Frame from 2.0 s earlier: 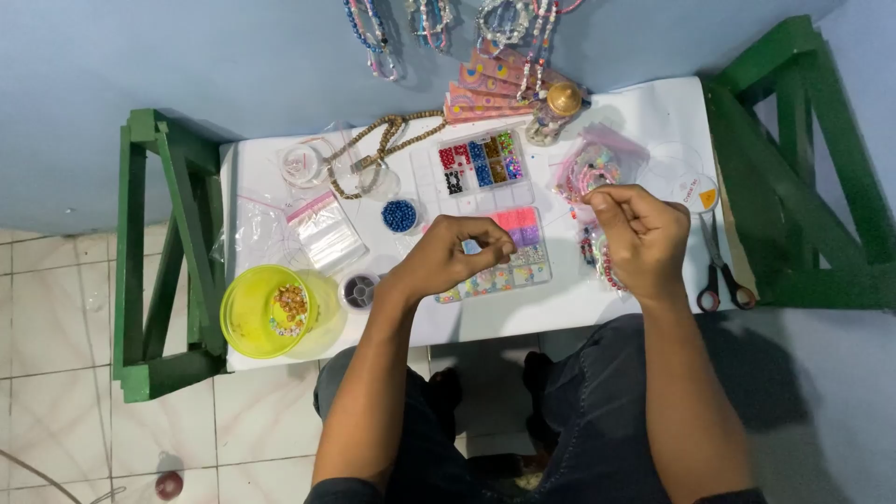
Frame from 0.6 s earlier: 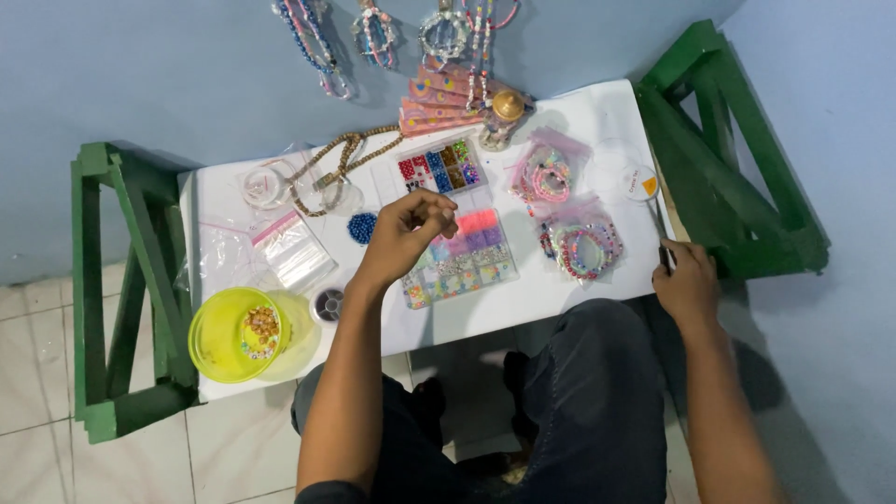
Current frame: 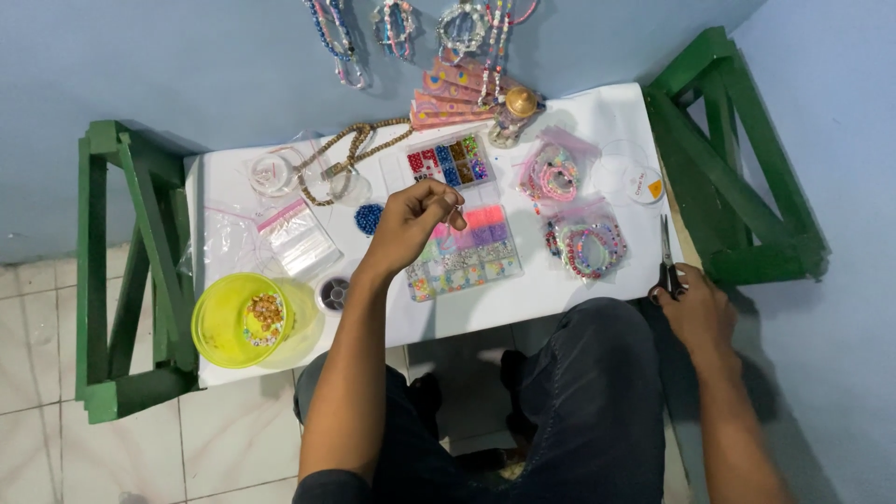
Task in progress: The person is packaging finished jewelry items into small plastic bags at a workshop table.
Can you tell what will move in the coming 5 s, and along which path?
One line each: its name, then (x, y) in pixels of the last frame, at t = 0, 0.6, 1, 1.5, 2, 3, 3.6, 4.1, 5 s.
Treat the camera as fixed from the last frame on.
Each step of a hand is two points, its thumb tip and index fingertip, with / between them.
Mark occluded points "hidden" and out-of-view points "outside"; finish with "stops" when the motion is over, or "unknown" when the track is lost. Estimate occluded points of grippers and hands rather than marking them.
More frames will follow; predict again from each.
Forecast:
black-handled scissors: (668, 263) (659, 284) (558, 275) (539, 272) (532, 273) (624, 246) (649, 222) (655, 237) (655, 237)
pink beaded bracelet: (455, 213) (453, 218) (456, 231) (462, 238) (463, 243) (463, 234) (479, 247) (486, 267) hidden
left hand: (452, 195)/(460, 208) (452, 197)/(462, 207) (465, 212)/(468, 223) (471, 217)/(484, 223) (469, 220)/(479, 231) (468, 215)/(468, 231) (484, 231)/(499, 241) (488, 238)/(495, 250) (602, 212)/(583, 220)
right hand: (660, 293)/(675, 270) (662, 329)/(664, 284) (583, 323)/(564, 268) (563, 311)/(543, 267) (559, 312)/(536, 270) (620, 271)/(627, 230) (628, 235)/(642, 221) (492, 274)/(489, 276) (506, 257)/(509, 263)

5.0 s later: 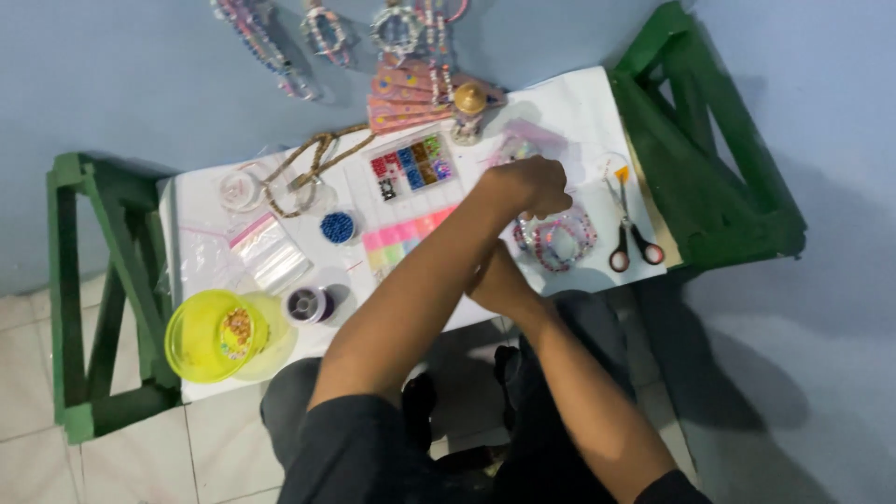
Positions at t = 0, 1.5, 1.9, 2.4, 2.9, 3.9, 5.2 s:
pink beaded bracelet: hidden (407, 264) (389, 268) (409, 274) (399, 269) (421, 272) (427, 275)
left hand: (562, 206)/(545, 215) (334, 239)/(369, 218) (379, 248)/(372, 217) (433, 276)/(428, 278) (416, 270)/(413, 249) (413, 269)/(410, 252) (288, 265)/(276, 253)
right hand: (461, 258)/(465, 265) (477, 239)/(466, 246) (428, 271)/(415, 264) (429, 267)/(417, 231) (426, 269)/(421, 238) (446, 265)/(441, 247) (442, 254)/(437, 241)

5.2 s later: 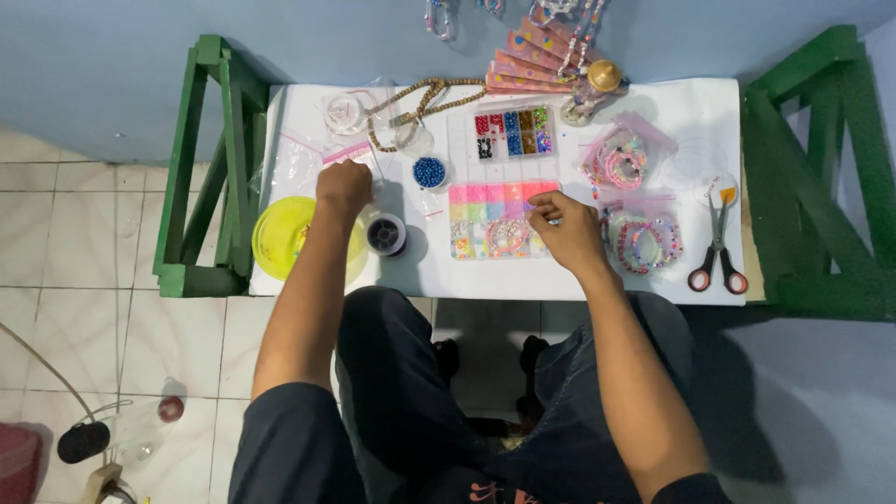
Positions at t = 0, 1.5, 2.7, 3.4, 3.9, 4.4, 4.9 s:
small clear zip bag: hidden (481, 126) (548, 185) (554, 194) (547, 188) stops
left hand: (368, 196)/(360, 182) (371, 95)/(370, 87) (559, 195)/(545, 188) (556, 194)/(555, 187) (544, 190)/(546, 184) (556, 193)/(547, 191) (544, 193)/(538, 196)
right hand: (533, 219)/(530, 205) (464, 138)/(461, 134) (554, 193)/(560, 204) (549, 192)/(562, 211) (545, 200)/(550, 194) (554, 192)/(551, 194) (556, 189)/(552, 191)

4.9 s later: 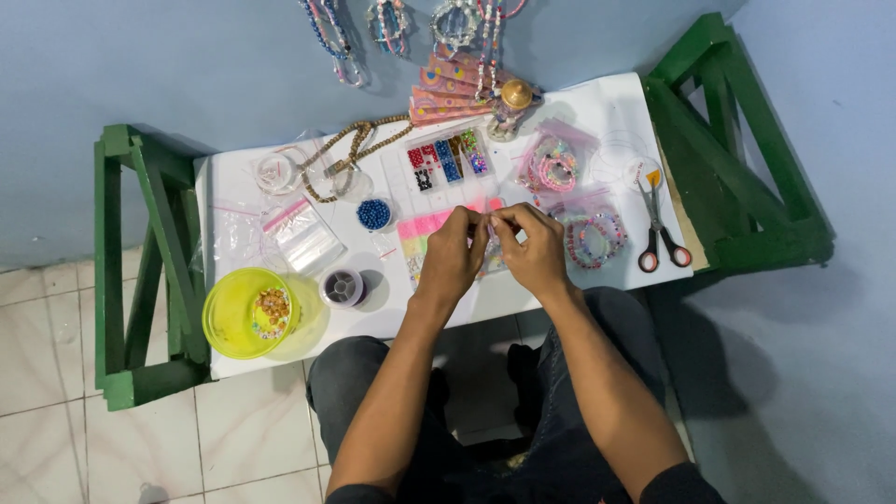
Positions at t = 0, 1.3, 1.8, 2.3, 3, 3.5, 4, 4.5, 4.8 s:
small clear zip bag: (487, 221) (492, 232) (482, 219) (485, 218) (500, 223) (492, 228) (497, 231) (500, 233) (508, 228)
left hand: (485, 223)/(481, 226) (462, 193)/(475, 196) (456, 206)/(456, 172) (444, 198)/(451, 196) (516, 241)/(486, 209) (487, 226)/(485, 228) (496, 247)/(493, 217) (485, 240)/(490, 231) (509, 254)/(510, 252)
right hand: (495, 217)/(492, 220) (502, 208)/(504, 209) (487, 213)/(502, 198) (505, 205)/(525, 179) (489, 213)/(496, 211) (503, 221)/(508, 197) (508, 218)/(508, 212) (506, 216)/(512, 217) (506, 215)/(521, 213)

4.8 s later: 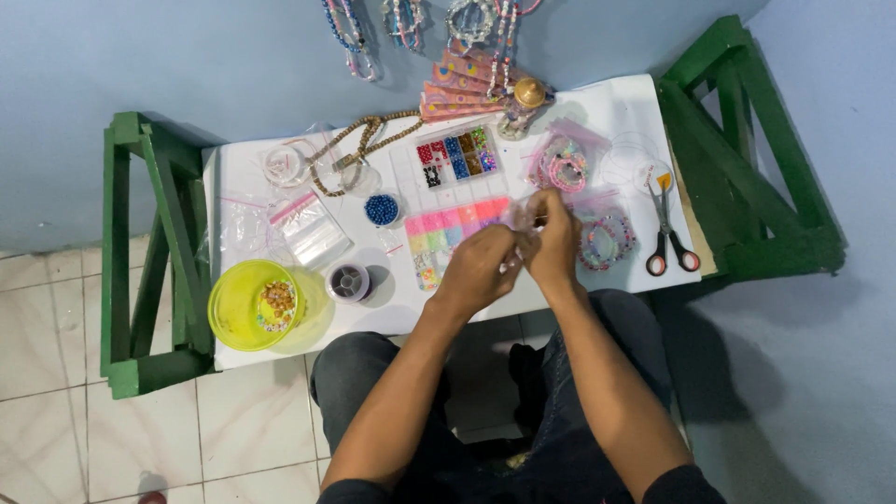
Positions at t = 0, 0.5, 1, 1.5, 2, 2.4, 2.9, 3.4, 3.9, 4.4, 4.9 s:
small clear zip bag: (518, 227) (483, 211) (464, 214) (466, 216) (467, 202) (489, 202) (478, 208) (451, 212) (451, 206) (453, 199) (420, 190)
left hand: (518, 253)/(520, 251) (460, 194)/(462, 200) (423, 182)/(432, 196) (430, 182)/(435, 197) (379, 194)/(424, 157) (491, 204)/(481, 175) (451, 192)/(471, 176) (408, 185)/(435, 172) (404, 176)/(423, 169) (428, 180)/(458, 164) (388, 179)/(406, 156)
right hand: (516, 214)/(531, 212) (507, 203)/(500, 198) (516, 232)/(494, 225) (478, 242)/(486, 235) (486, 234)/(487, 234) (476, 248)/(462, 226) (480, 243)/(475, 212) (468, 252)/(449, 246) (464, 256)/(451, 247) (464, 254)/(456, 246) (500, 237)/(498, 216)

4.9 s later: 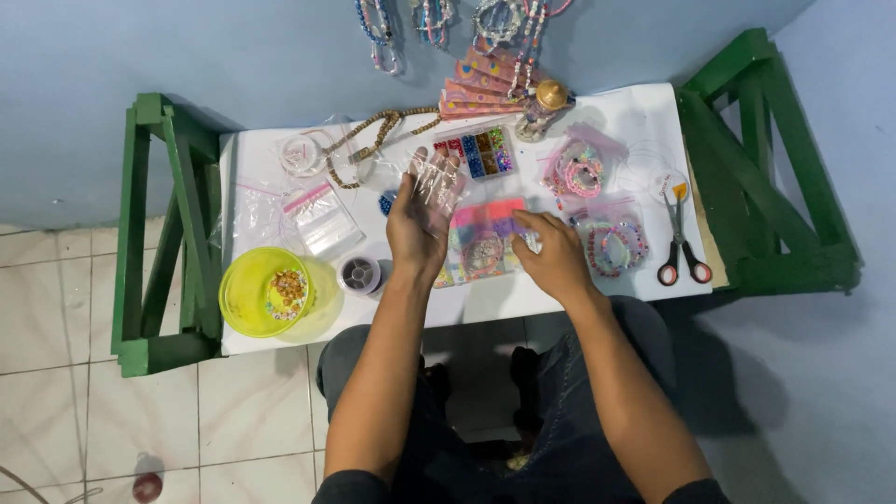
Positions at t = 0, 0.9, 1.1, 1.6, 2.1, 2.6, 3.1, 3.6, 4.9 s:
pink beaded bracelet: (486, 253) (477, 254) (487, 248) (540, 221) (509, 250) (516, 243) (512, 236) (501, 225) (500, 230)
small clear zip bag: (437, 186) (450, 191) (449, 189) (458, 195) (475, 206) (490, 209) (508, 215) (499, 208) (506, 207)
left hand: (405, 174)/(424, 152) (419, 170)/(431, 161) (434, 174)/(424, 163) (455, 180)/(440, 171) (467, 186)/(449, 174) (492, 198)/(475, 187) (499, 213)/(498, 204) (501, 214)/(507, 201) (511, 210)/(515, 210)
right hand: (513, 237)/(512, 217) (480, 240)/(485, 236) (485, 245)/(486, 239) (553, 204)/(546, 205) (505, 228)/(497, 225) (507, 225)/(509, 214) (521, 232)/(519, 216) (520, 212)/(517, 201) (539, 215)/(539, 202)

